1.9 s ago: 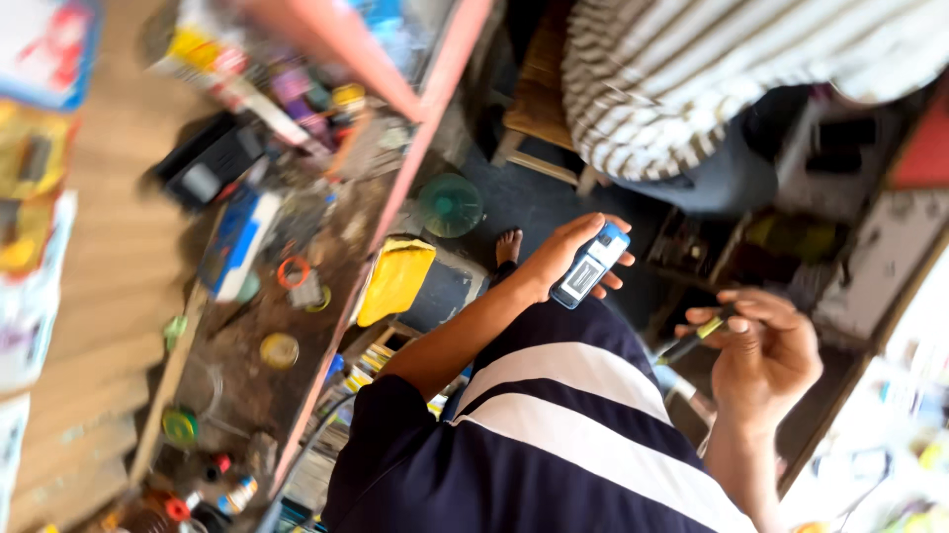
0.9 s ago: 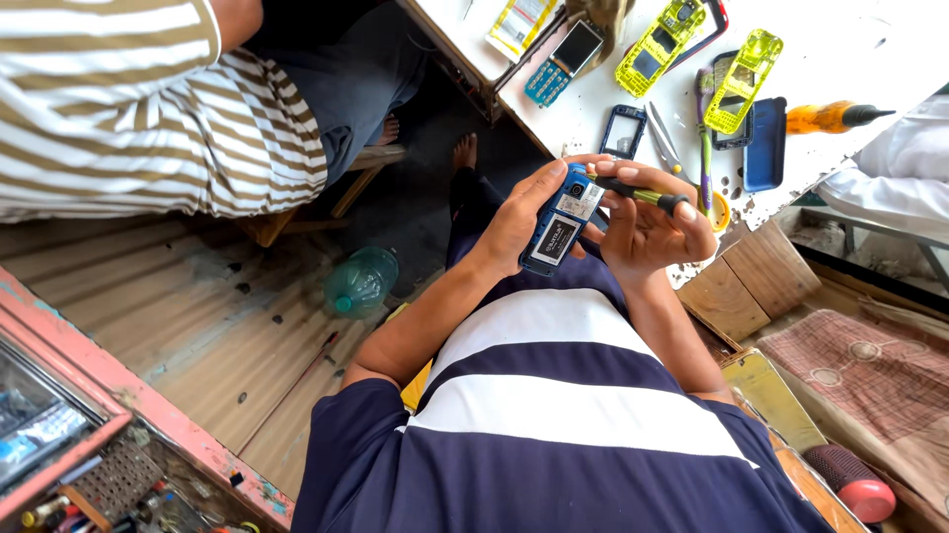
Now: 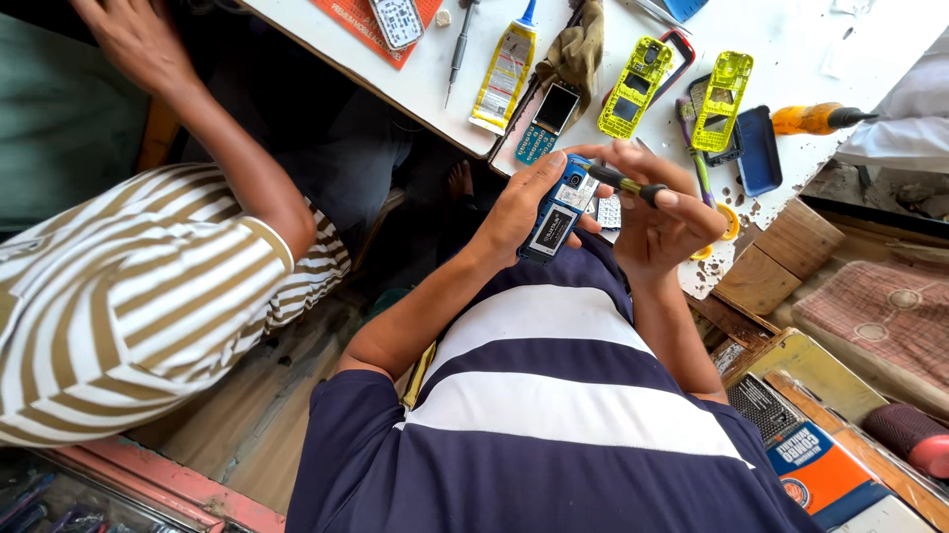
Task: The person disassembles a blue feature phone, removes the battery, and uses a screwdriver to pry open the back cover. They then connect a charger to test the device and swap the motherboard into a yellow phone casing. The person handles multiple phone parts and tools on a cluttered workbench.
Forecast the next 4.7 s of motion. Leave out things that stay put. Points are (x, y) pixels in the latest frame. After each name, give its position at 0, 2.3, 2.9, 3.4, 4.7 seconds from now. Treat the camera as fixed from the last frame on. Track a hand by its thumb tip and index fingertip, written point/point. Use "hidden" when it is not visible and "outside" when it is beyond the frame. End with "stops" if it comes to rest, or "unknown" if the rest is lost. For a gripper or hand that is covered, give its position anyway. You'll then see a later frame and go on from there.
blue feature phone: (560, 209) (542, 217) stops
black and yellow-green screwdriver: (623, 182) hidden (601, 165) (669, 144) (600, 194)
left hand: (556, 153)/(597, 149) (539, 172)/(564, 158) (553, 190)/(568, 171) (550, 188)/(565, 168) (547, 189)/(559, 171)

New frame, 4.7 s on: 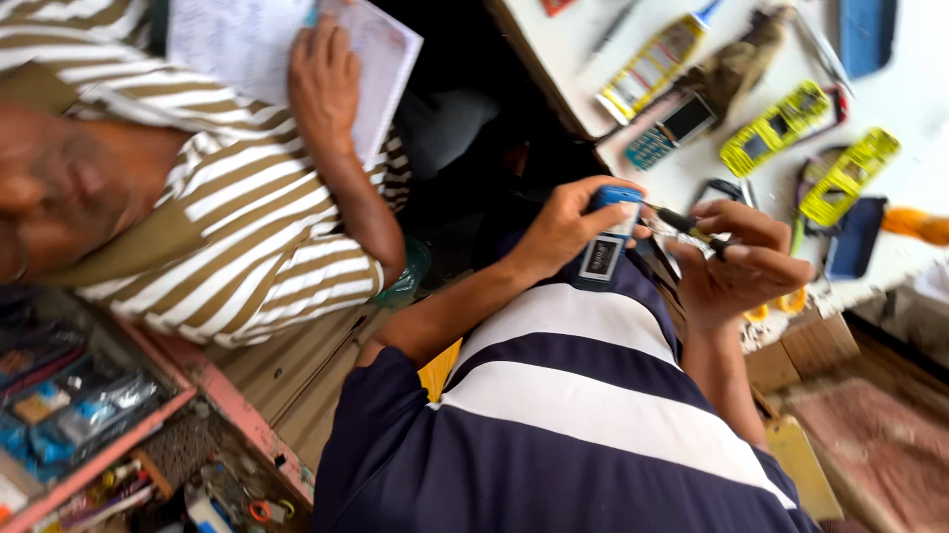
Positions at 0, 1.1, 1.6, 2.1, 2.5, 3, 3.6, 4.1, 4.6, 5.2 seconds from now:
blue feature phone: (608, 235) (599, 231) (615, 224) (599, 199) (591, 144) (605, 146) (603, 153) (522, 134) (485, 140) (483, 175)
black and yellow-green screwdriver: (688, 228) (676, 208) (926, 24) (862, 13) (793, 124) (687, 207) (684, 223) (750, 208) (734, 210) (774, 202)
left hand: (630, 207)/(646, 195) (615, 203)/(632, 191) (624, 207)/(644, 199) (595, 179)/(620, 162) (604, 192)/(586, 107) (619, 196)/(604, 108) (613, 197)/(602, 110) (547, 172)/(521, 95) (510, 174)/(474, 107) (508, 201)/(471, 145)
right hand: (682, 236)/(746, 248) (674, 219)/(719, 213) (886, 27)/(910, 9) (850, 25)/(863, 18) (747, 132)/(752, 125) (644, 208)/(654, 194) (643, 210)/(651, 193) (696, 193)/(708, 186) (687, 196)/(697, 191) (736, 184)/(738, 185)

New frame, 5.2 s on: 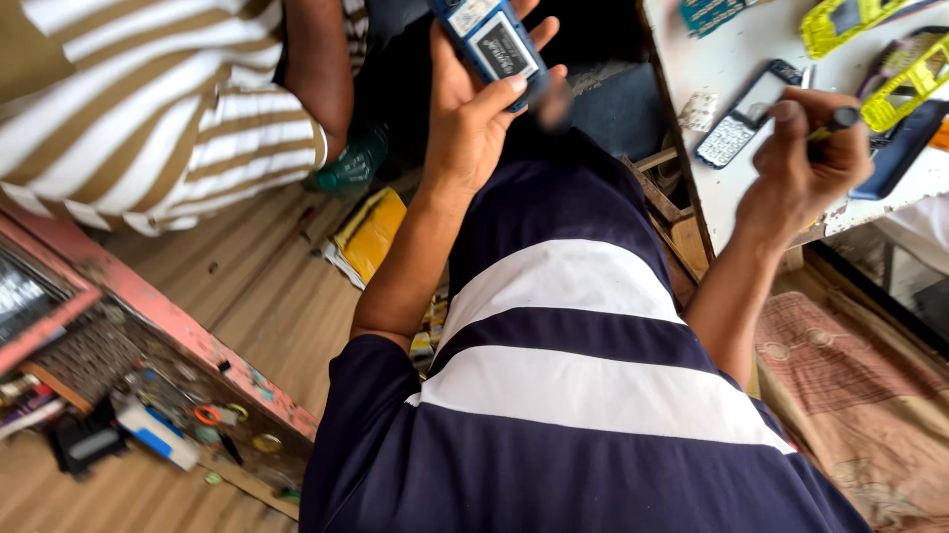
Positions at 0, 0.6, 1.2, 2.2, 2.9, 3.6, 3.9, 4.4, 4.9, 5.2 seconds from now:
blue feature phone: (491, 40) (488, 65) (523, 65) (621, 39) (642, 44) (638, 40) (643, 44) (642, 44) (643, 42) (636, 47)
black and yellow-green screwdriver: (827, 129) hidden hidden (734, 129) (736, 128) (816, 132) (794, 155) (773, 140) (765, 139) (733, 145)
left hand: (520, 84)/outside (519, 112)/(472, 32) (553, 111)/(510, 29) (645, 96)/outside (663, 98)/outside (661, 92)/outside (663, 99)/outside (664, 98)/outside (665, 97)/outside (655, 97)/outside
right hand: (792, 100)/(791, 102) outside outside (685, 122)/(692, 114) (683, 121)/(691, 111) (797, 141)/(930, 130) (748, 136)/(860, 181) (732, 123)/(836, 160) (722, 124)/(821, 158) (719, 149)/(779, 165)

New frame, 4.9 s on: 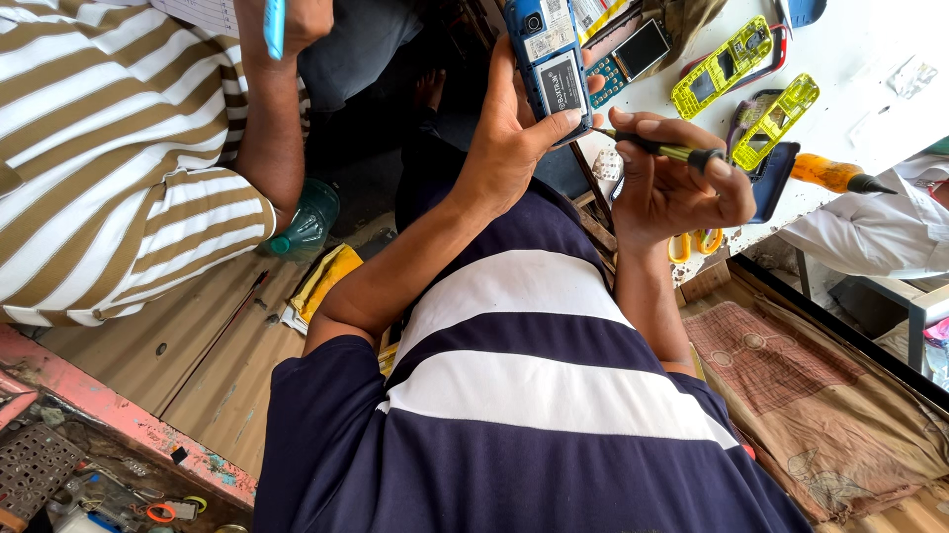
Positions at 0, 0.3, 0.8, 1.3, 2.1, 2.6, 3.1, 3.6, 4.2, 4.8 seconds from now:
blue feature phone: (549, 68) (544, 72) (541, 82) (540, 87) (537, 87) (534, 86) (539, 93) (552, 96) (546, 204) (541, 209)
black and yellow-green screwdriver: (663, 150) (637, 156) (637, 160) (625, 163) (622, 165) (616, 156) (738, 47) outside (651, 169) (625, 156)
left hand: (575, 116)/(544, 21) (566, 117)/(537, 30) (561, 129)/(538, 46) (560, 132)/(540, 51) (556, 133)/(539, 52) (552, 129)/(534, 48) (548, 144)/(542, 59) (553, 145)/(550, 65) (559, 179)/(584, 131) (553, 185)/(586, 122)
right hand: (626, 138)/(709, 163) (627, 161)/(678, 171) (629, 171)/(689, 181) (614, 175)/(676, 179) (606, 176)/(666, 182) (605, 158)/(670, 158) unknown

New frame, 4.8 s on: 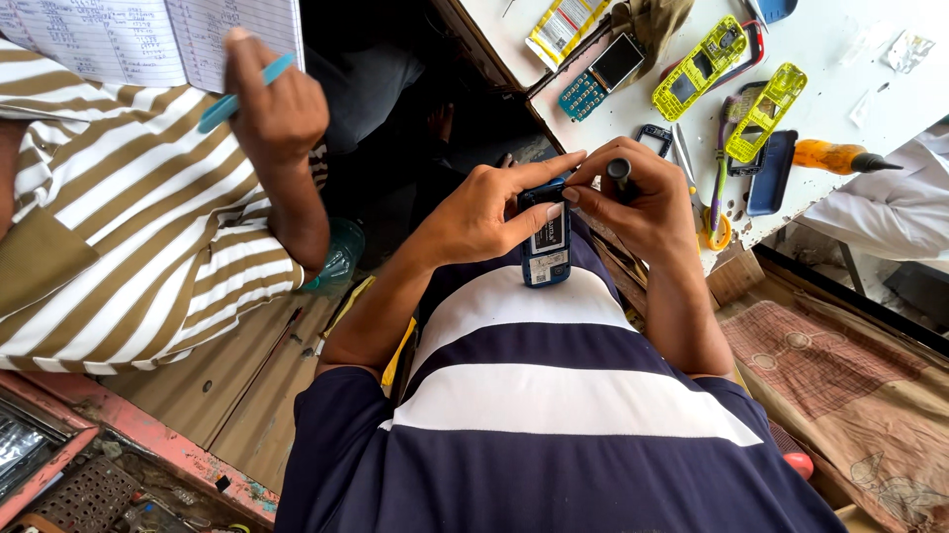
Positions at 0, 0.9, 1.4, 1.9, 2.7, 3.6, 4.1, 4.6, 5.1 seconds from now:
blue feature phone: (544, 234) (537, 227) (537, 228) (537, 229) (538, 235) (538, 239) (533, 233) (556, 129) (538, 95)
black and yellow-green screwdriver: (618, 175) (650, 180) (626, 211) (615, 211) (609, 211) (654, 207) (666, 143) outside outside
blue phone back cover: (778, 7) (778, 7) (778, 7) (778, 7) (778, 7) (778, 7) (778, 7) outside outside
left hand: (553, 211)/(576, 149) (551, 167)/(572, 170) (552, 163)/(573, 169) (553, 164)/(574, 170) (550, 172)/(577, 181) (553, 176)/(573, 185) (548, 173)/(563, 178) (520, 133)/(526, 100) (507, 92)/(538, 65)
right hand: (568, 195)/(576, 181) (657, 190)/(744, 159) (614, 207)/(684, 226) (609, 208)/(672, 229) (613, 237)/(680, 237) (598, 222)/(665, 226) (616, 157)/(704, 142) unknown

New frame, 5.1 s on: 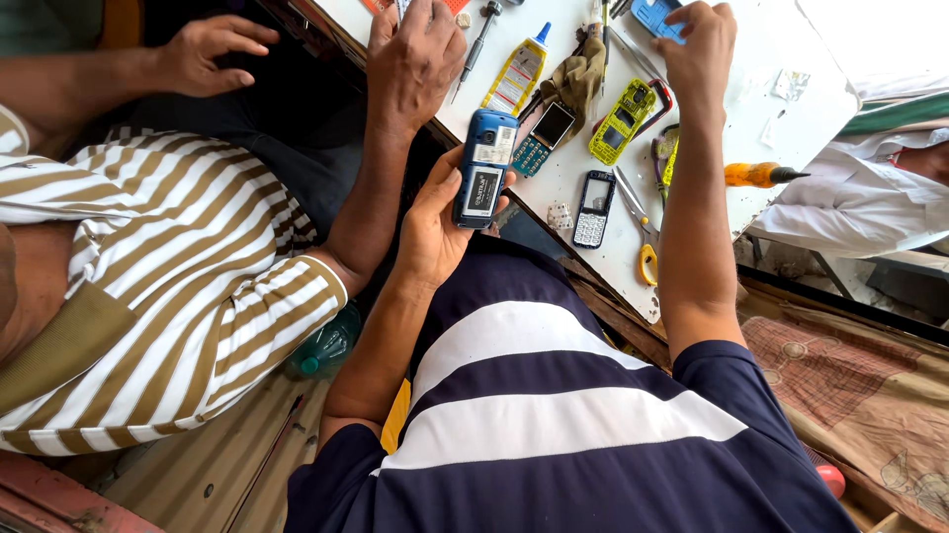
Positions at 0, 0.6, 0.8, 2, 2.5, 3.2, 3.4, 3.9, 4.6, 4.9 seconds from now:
blue feature phone: (483, 169) (488, 179) (489, 180) (507, 184) (508, 192) (610, 168) (608, 176) (593, 199) (593, 205) (593, 207)
blue phone back cover: (657, 18) (683, 3) (687, 12) hidden hidden hidden hidden hidden hidden hidden
left hand: (456, 171)/(480, 144) (498, 200)/(459, 115) (501, 198)/(463, 113) (493, 160)/(485, 132) (498, 162)/(488, 136) (481, 178)/(489, 169) (502, 177)/(511, 168) (563, 157)/(569, 139) (589, 165)/(593, 150) (587, 167)/(593, 154)
right hand: (658, 38)/(679, 11) (702, 11)/outside (678, 24)/outside (494, 224)/(515, 170) (528, 212)/(507, 171) (621, 198)/(618, 151) (621, 204)/(616, 162) (605, 225)/(602, 178) (597, 229)/(590, 185) (596, 231)/(591, 187)

